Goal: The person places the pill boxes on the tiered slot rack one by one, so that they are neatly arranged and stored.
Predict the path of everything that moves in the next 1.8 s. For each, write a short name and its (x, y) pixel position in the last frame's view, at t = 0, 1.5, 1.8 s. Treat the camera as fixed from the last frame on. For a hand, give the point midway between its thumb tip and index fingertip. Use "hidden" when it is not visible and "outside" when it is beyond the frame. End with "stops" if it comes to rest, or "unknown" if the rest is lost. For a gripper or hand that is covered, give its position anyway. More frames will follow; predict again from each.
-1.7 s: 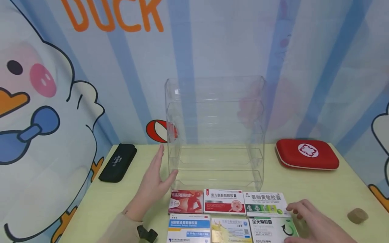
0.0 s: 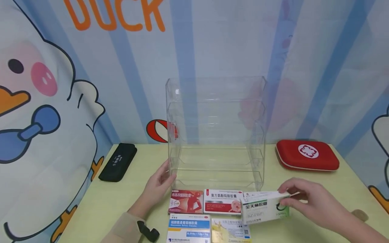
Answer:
white pill box with green arrow logo: (266, 209) (210, 83) (204, 80)
right hand: (272, 192) (223, 85) (218, 81)

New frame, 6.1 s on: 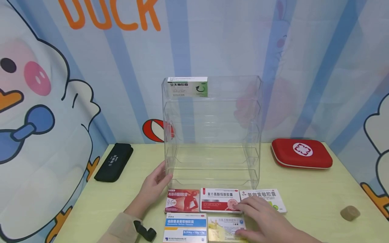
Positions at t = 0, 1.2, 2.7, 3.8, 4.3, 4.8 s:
yellow and white pill box: (227, 229) (229, 232) (232, 171) (233, 89) (235, 73) (236, 75)
right hand: (229, 212) (231, 220) (240, 167) (243, 91) (245, 76) (245, 77)

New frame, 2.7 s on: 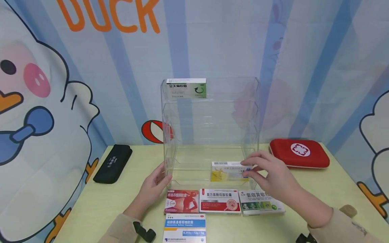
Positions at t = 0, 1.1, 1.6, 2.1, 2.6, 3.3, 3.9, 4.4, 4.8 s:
yellow and white pill box: (231, 171) (231, 90) (233, 75) (234, 76) (236, 83) (236, 87) stops
right hand: (238, 167) (241, 92) (243, 77) (243, 78) (244, 83) (243, 85) (241, 86) (224, 109) (214, 139)

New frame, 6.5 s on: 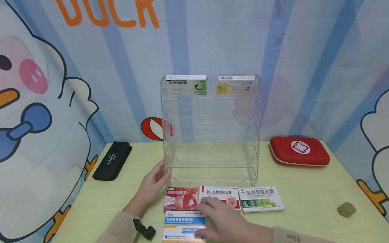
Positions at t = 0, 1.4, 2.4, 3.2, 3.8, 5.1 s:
blue and white pill box: (185, 226) (186, 229) (195, 181) (199, 111) (198, 101) (188, 108)
right hand: (192, 213) (195, 218) (207, 171) (212, 112) (209, 103) (199, 107)

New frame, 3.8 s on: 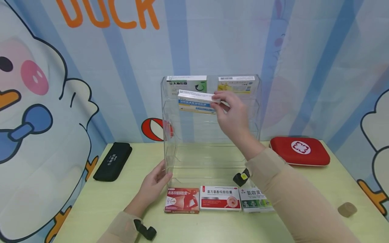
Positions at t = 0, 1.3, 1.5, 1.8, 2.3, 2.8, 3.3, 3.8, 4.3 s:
blue and white pill box: (198, 102) (188, 109) stops
right hand: (210, 104) (199, 107) (199, 107) (199, 108) (202, 107) (207, 127) (218, 151) (233, 176) (249, 186)

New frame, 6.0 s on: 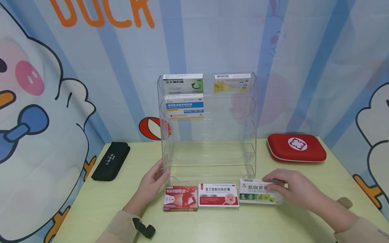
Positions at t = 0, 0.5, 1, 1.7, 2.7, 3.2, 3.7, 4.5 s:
white pill box with green picture strip: (261, 192) (248, 162) (233, 118) (231, 92) (229, 105) stops
right hand: (259, 181) (251, 156) (241, 116) (238, 92) (231, 102) (231, 104) (236, 108) (228, 145)

